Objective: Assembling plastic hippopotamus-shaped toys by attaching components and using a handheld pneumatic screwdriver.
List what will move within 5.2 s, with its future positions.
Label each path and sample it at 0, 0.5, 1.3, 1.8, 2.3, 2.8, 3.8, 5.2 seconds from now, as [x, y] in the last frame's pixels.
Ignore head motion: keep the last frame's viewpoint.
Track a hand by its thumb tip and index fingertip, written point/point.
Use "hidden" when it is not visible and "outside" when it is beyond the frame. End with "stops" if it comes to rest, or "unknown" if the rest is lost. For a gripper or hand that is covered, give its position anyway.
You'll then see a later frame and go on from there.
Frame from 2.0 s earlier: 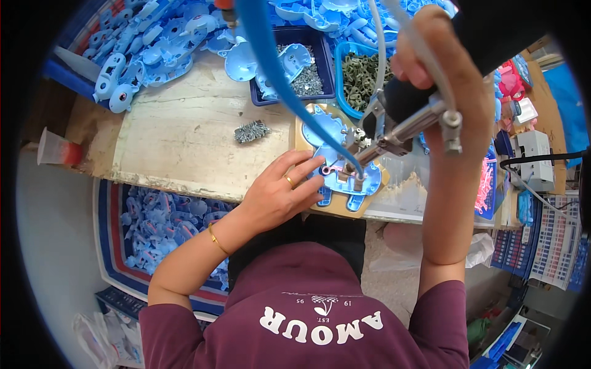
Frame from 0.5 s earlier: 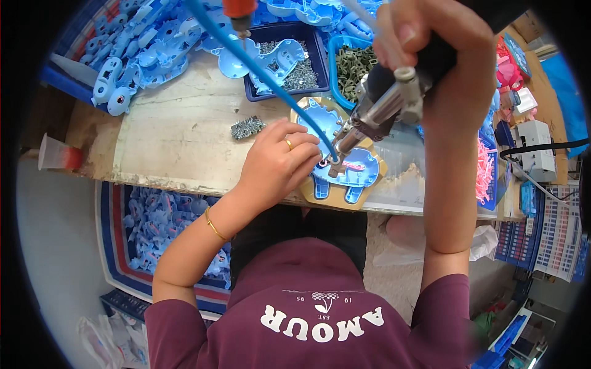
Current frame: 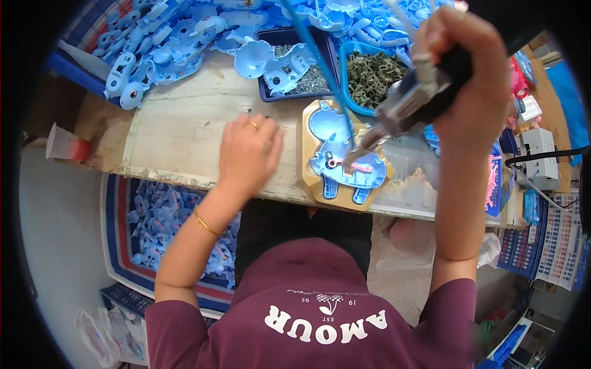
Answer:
black pneumatic screwdriver: [448, 78] [448, 33] outside stops
blue hippo shell with legs and pink lever: [342, 159] [354, 154] hidden hidden hidden hidden hidden hidden
blue hippo body shell: [275, 65] [275, 65] [275, 65] [275, 65] [275, 65] [275, 65] [275, 65] [261, 74]
blue hippo leg piece: hidden hidden hidden hidden [411, 146] [334, 157] [352, 170] [358, 195]
blue hippo leg piece: hidden hidden hidden hidden hidden hidden [443, 131] [330, 177]
left hand: [280, 134]/[270, 136] [323, 181]/[327, 162] [209, 218]/[206, 186] [388, 182]/[404, 168] [388, 168]/[410, 148] [328, 181]/[341, 161] [337, 196]/[356, 189] [235, 87]/[240, 76]

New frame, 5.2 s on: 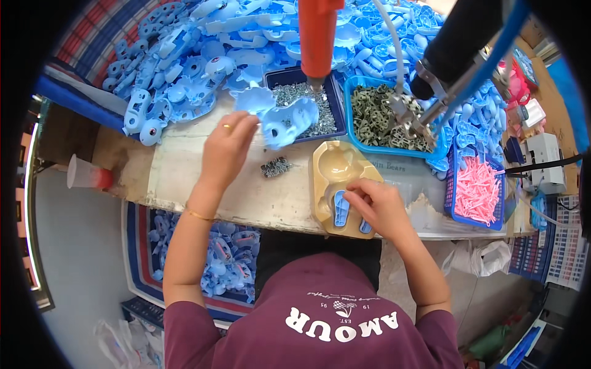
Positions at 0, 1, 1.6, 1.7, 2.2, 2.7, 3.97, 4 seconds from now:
blue hippo body shell: [275, 117] [353, 190] [354, 190] [355, 190] [364, 175] [362, 176] [354, 188] [355, 188]
blue hippo leg piece: [366, 224] [366, 224] [366, 224] [366, 225] [387, 212] [381, 214] [366, 225] [365, 224]
left hand: [252, 129]/[257, 119] [348, 218]/[358, 183] [349, 218]/[361, 181] [349, 220]/[363, 178] [342, 216]/[345, 211] [350, 198]/[354, 195] [355, 215]/[364, 180] [355, 215]/[364, 180]
right hand: [346, 197]/[352, 189] [372, 224]/[379, 186] [374, 219]/[379, 186] [375, 219]/[379, 184] [394, 204]/[391, 175] [388, 206]/[387, 180] [374, 221]/[377, 186] [374, 221]/[376, 187]

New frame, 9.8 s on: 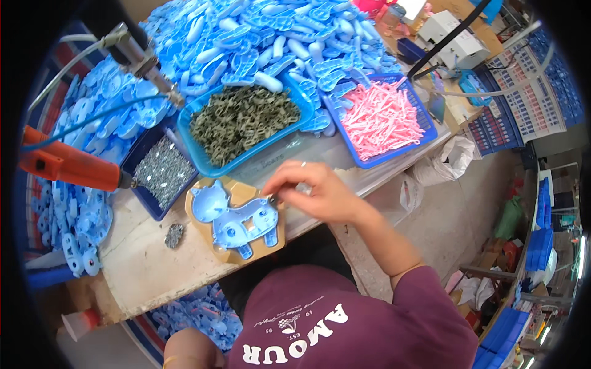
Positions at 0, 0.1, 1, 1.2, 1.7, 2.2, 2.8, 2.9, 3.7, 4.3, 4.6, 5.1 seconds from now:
small olive plastic clip: [274, 198] [275, 197] [252, 221] [242, 218] [242, 215] [239, 217] [233, 209] [232, 210] [231, 224] hidden hidden hidden
pink plastic lever: hidden hidden hidden hidden hidden [354, 99] [229, 223] [231, 219] [229, 233] [241, 225] [241, 225] [203, 250]
right hand: [280, 196]/[267, 193] [279, 193]/[266, 190] [378, 102]/[369, 95] [375, 101]/[368, 93] [335, 108]/[327, 102] [359, 109]/[349, 101] [250, 217]/[234, 200] [251, 214]/[238, 199] [244, 229]/[242, 224] [264, 214]/[258, 208] [268, 212]/[268, 208] [158, 228]/[131, 186]

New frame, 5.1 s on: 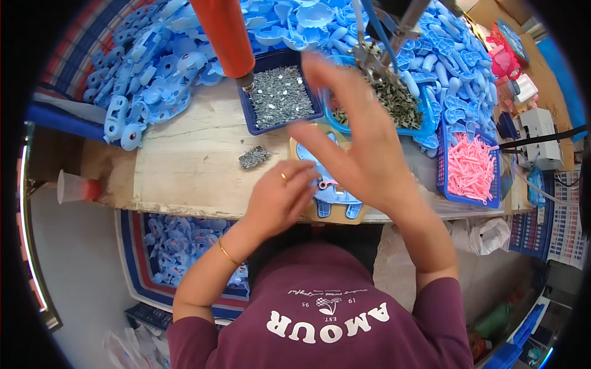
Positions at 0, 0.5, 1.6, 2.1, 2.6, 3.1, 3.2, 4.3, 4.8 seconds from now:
black pneumatic screwdriver: [392, 23] [392, 23] [392, 23] [392, 23] [392, 23] [392, 23] [392, 23] [383, 6] [432, 72]
orange electric screwdriver: [224, 35] [299, 25] [399, 66] [407, 83] [425, 87] [417, 121] [417, 121] [260, 47] [260, 47]
left hand: [311, 190]/[312, 176] [284, 108]/[281, 100] [341, 166]/[342, 144] [346, 175]/[348, 147] [345, 180]/[344, 145] [350, 202]/[350, 189] [350, 201]/[349, 189] [322, 206]/[328, 189] [325, 208]/[334, 187]
right hand: [295, 135]/[303, 78] [251, 54]/[268, 17] [343, 105]/[340, 70] [353, 121]/[346, 86] [366, 124]/[356, 83] [377, 147]/[369, 118] [374, 146]/[370, 121] unknown

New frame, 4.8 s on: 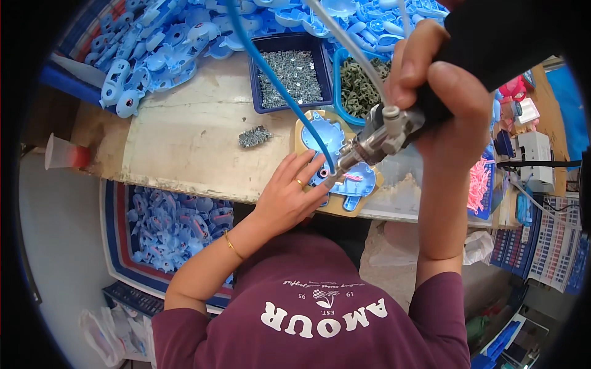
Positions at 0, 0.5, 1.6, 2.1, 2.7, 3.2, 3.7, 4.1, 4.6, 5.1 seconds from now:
black pneumatic screwdriver: [452, 78] [445, 86] outside stops
blue hippo leg piece: hidden hidden hidden [385, 162] [345, 188] [345, 191] [358, 184] [350, 202] stops
blue hippo leg piece: hidden hidden hidden hidden hidden hidden [411, 98] [344, 177] [323, 184] [324, 187]
blue hippo body shell: hidden hidden hidden hidden hidden hidden hidden hidden [165, 75] [176, 89]
left hand: [321, 198]/[334, 178] [321, 197]/[330, 182] [194, 233]/[188, 197] [371, 188]/[388, 158] [331, 208]/[350, 197] [328, 212]/[349, 203] [344, 210]/[359, 198] [328, 227]/[344, 217] [187, 92]/[185, 70] [181, 107]/[178, 100]
right hand: [449, 72]/[410, 33] [417, 89]/[406, 19] [438, 90]/[440, 84] [385, 171]/[401, 154] [478, 77]/[477, 68] [464, 63]/[466, 56] [426, 108]/[422, 93] [351, 188]/[353, 169] [321, 203]/[329, 191] [342, 192]/[348, 188]

